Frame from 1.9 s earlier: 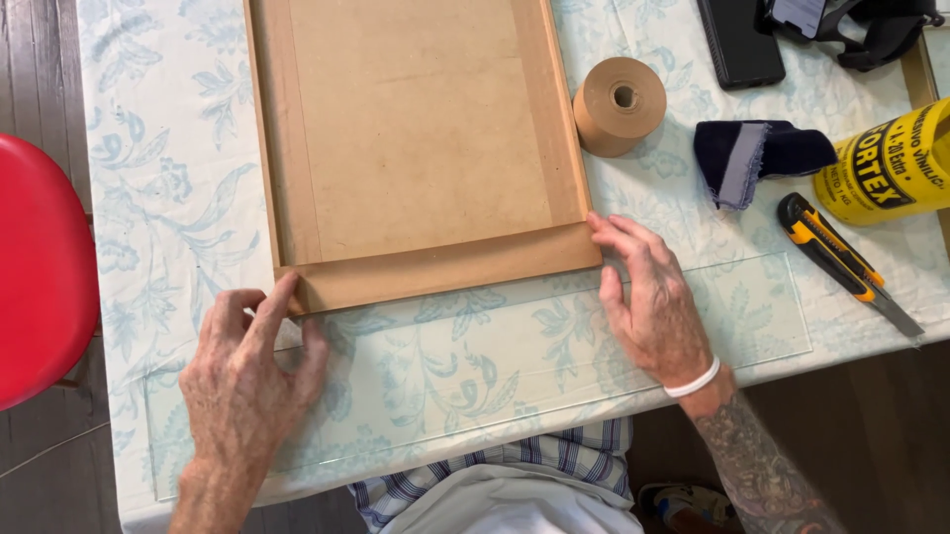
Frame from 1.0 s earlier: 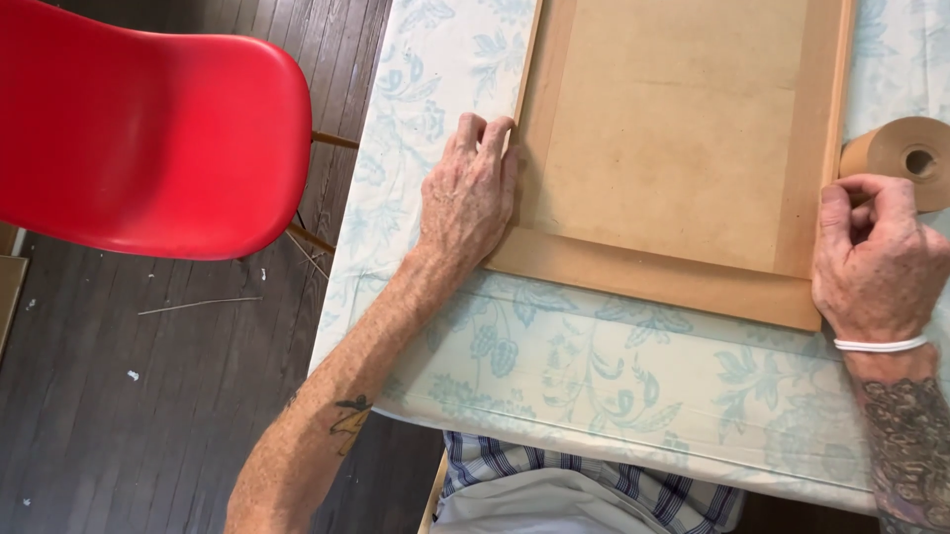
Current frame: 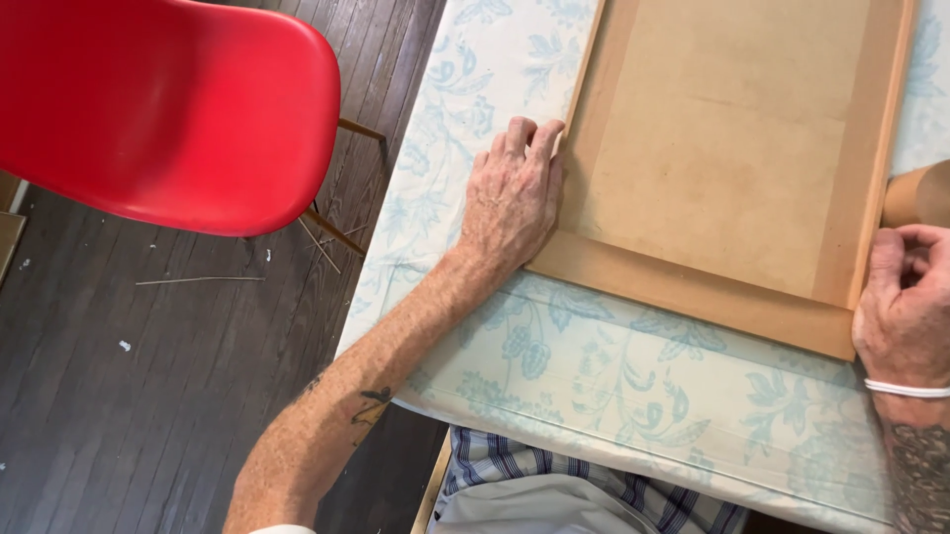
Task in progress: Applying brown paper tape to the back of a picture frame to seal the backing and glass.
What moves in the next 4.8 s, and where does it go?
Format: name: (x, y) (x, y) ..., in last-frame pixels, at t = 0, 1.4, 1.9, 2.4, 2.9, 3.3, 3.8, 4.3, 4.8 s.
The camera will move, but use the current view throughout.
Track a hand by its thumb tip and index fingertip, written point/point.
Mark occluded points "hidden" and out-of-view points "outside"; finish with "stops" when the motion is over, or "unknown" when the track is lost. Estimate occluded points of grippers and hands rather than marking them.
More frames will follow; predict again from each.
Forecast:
left hand: (557, 159)/(558, 131) (566, 301)/(551, 215) (554, 333)/(547, 251) (519, 313)/(537, 259) (518, 316)/(536, 256) (522, 311)/(534, 264) (578, 189)/(568, 133) (576, 159)/(556, 102) (552, 130)/(534, 77)
right hand: (891, 228)/(892, 241) (800, 372)/(909, 319) (835, 414)/(934, 348) (537, 327)/(542, 256) (697, 386)/(739, 315) (885, 410)/outside (881, 251)/(900, 230) (870, 233)/(887, 219) (902, 208)/(906, 197)

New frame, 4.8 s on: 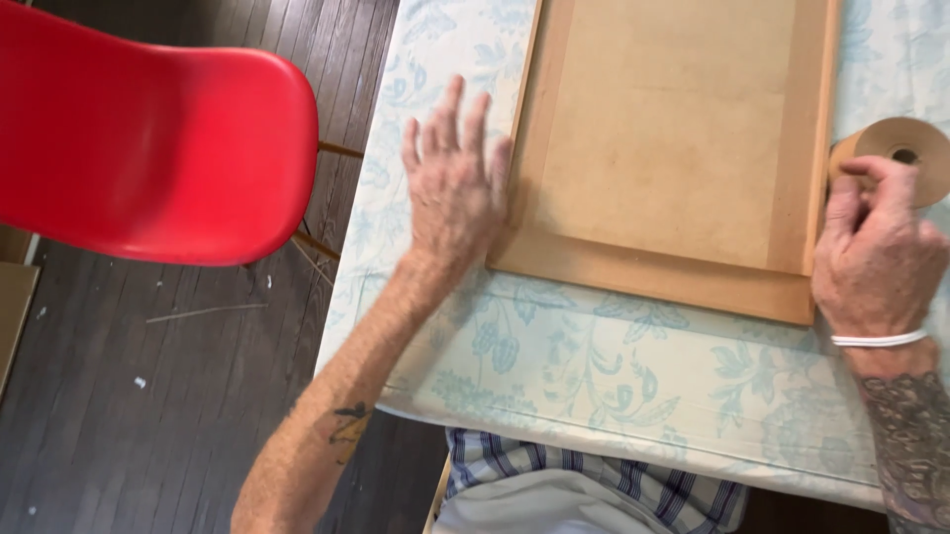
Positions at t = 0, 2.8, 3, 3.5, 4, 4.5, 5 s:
yellow and black utility knife: hidden (899, 405) (600, 378) (470, 326) (460, 321) stops
left hand: (506, 136)/(481, 88) (496, 268)/(484, 268) (482, 266)/(464, 250) (481, 251)/(465, 227) (482, 253)/(475, 220) stops
right hand: (852, 176)/(855, 165) outside/(936, 373) (581, 360)/(608, 357) (473, 302)/(480, 292) (470, 299)/(468, 286) stops

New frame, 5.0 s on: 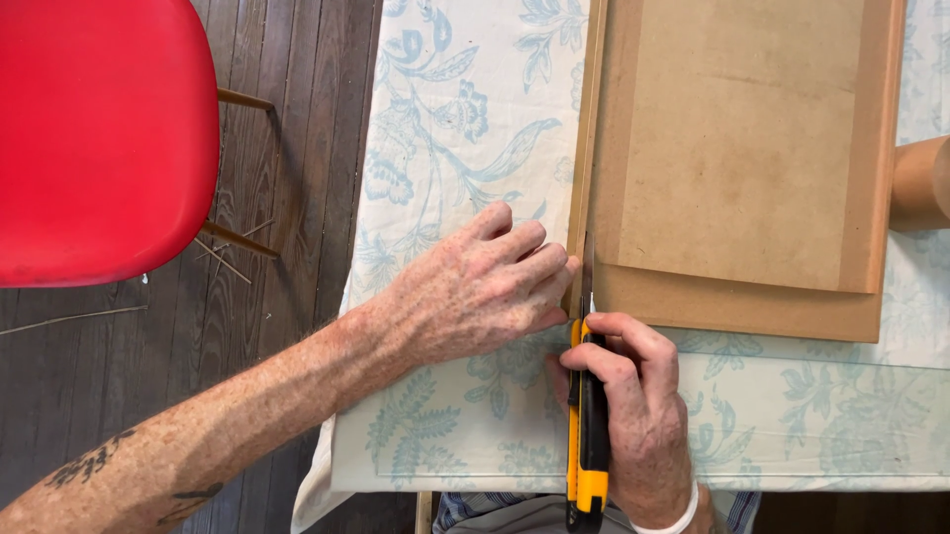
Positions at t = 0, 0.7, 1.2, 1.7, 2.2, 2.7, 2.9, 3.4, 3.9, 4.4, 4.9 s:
yellow and black utility knife: (586, 406) (585, 435) (633, 468) (944, 514) outside (946, 437) (946, 431) outside (919, 419) (898, 427) (920, 467)
left hand: (576, 296)/(569, 253) (570, 301)/(561, 250) (552, 299)/(558, 256) outside/(918, 292) (842, 291)/(886, 248) (889, 285)/(884, 275) (891, 284)/(875, 281) (885, 281)/(869, 276) (875, 287)/(872, 271) (868, 274)/(871, 264) (868, 272)/(872, 265)
right hand: (562, 362)/(570, 353) (553, 396)/(566, 391) (590, 458)/(622, 457) (927, 490)/outside outside (943, 409)/outside (944, 395)/(943, 380) outside (885, 375)/(934, 359) (866, 390)/(910, 379) (883, 439)/(932, 418)

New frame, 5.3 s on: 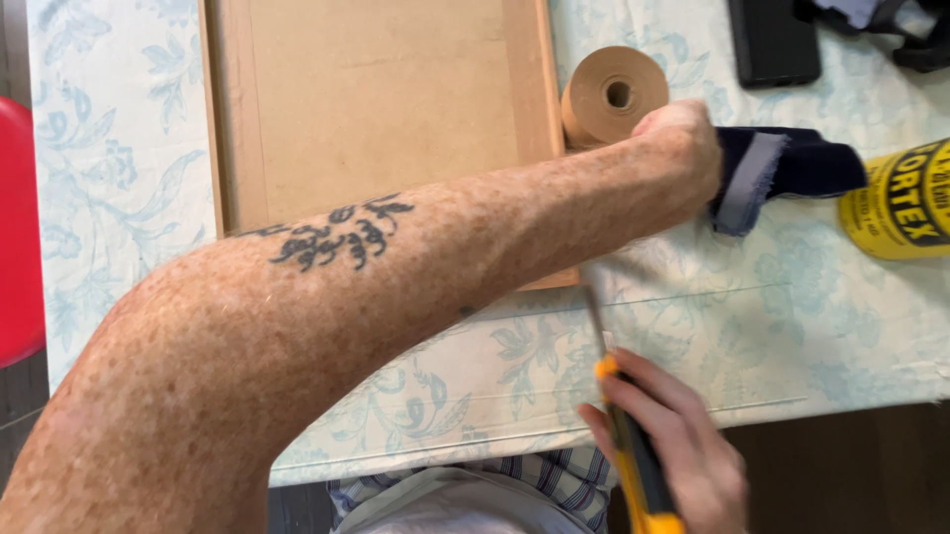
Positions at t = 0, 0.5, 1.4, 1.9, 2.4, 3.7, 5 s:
yellow and black utility knife: (629, 438) (943, 340) (871, 302) stops
strip of brown paper tape: (450, 288) (450, 288) (450, 288) (420, 279) (419, 274) (410, 280) (420, 281)
left hand: (642, 212)/(657, 197) (603, 201)/(589, 225) (286, 345)/(272, 332) (255, 326)/(246, 331) (233, 324)/(221, 349) (253, 329)/(243, 338) (268, 325)/(272, 303)
right hand: (583, 421)/(600, 380) (906, 351)/outside (612, 274)/(603, 231) (585, 299)/(588, 286) (529, 298)/(531, 288) (279, 333)/(260, 318) (428, 313)/(419, 303)

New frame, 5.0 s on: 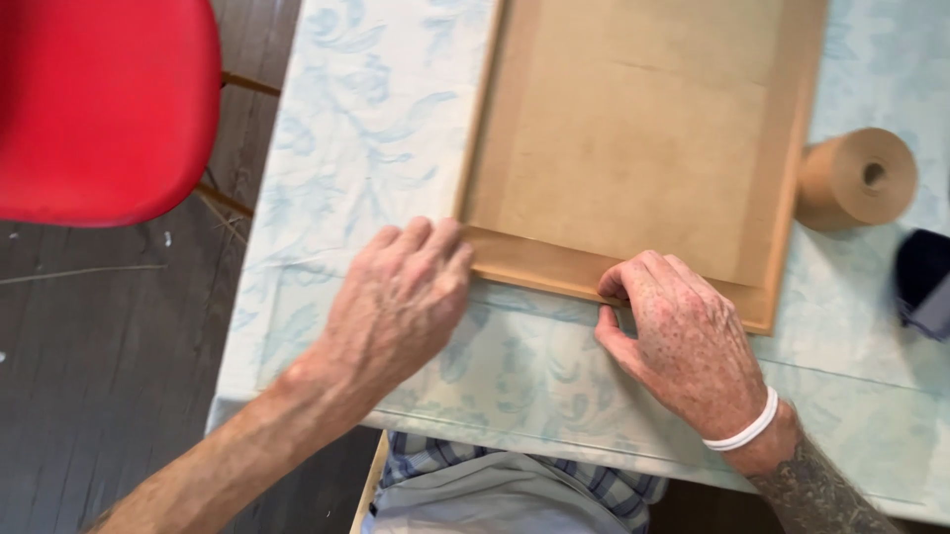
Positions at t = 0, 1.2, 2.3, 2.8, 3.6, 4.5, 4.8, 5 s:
dark navy cloth: (925, 282) (925, 282) (925, 282) (925, 282) (925, 282) (753, 384) (721, 450) (721, 419)
strip of brown paper tape: (597, 276) (610, 274) (612, 270) (635, 284) (628, 285) (617, 288) stops
left hand: (449, 272)/(454, 252) (437, 267)/(439, 275) (468, 270)/(462, 274) (455, 261)/(453, 254) (451, 280)/(447, 267) (899, 484)/(947, 361) outside/(889, 527) (843, 531)/(851, 489)
right hand: (614, 310)/(615, 298) (721, 338)/(736, 322) (639, 320)/(648, 306) (508, 294)/(502, 273) (741, 342)/(747, 333) (889, 432)/(890, 369) (905, 467)/(919, 434) (759, 487)/(796, 424)

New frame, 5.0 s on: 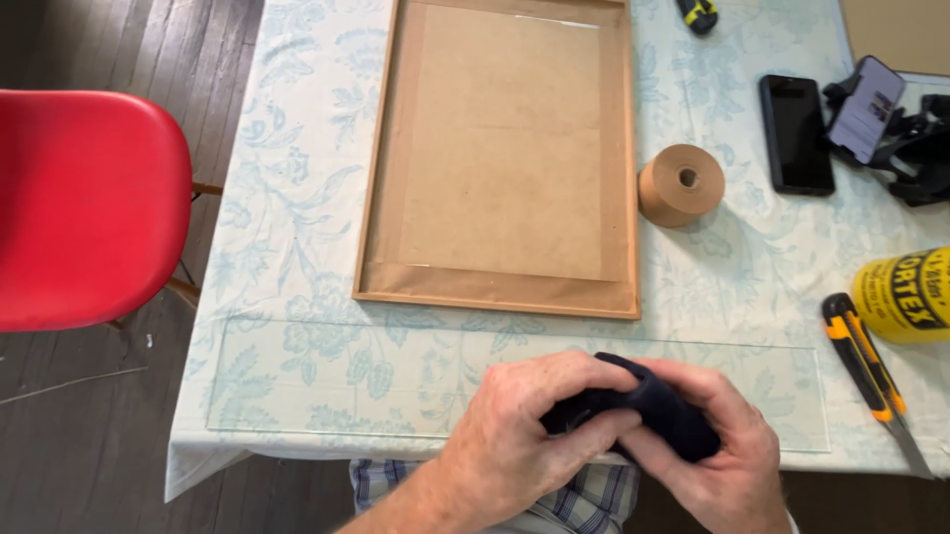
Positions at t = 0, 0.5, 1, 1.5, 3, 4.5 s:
dark navy cloth: (641, 405) (611, 382) (620, 264) (517, 266) (457, 258) (455, 251)
left hand: (635, 421)/(630, 385) (606, 393)/(575, 378) (538, 406)/(518, 352) (475, 358)/(423, 296) (464, 348)/(431, 308) (476, 365)/(426, 305)
right hand: (623, 427)/(640, 368) (597, 451)/(621, 365) (575, 279)/(550, 270) (443, 271)/(419, 271) (385, 277)/(373, 273) (400, 281)/(369, 275)

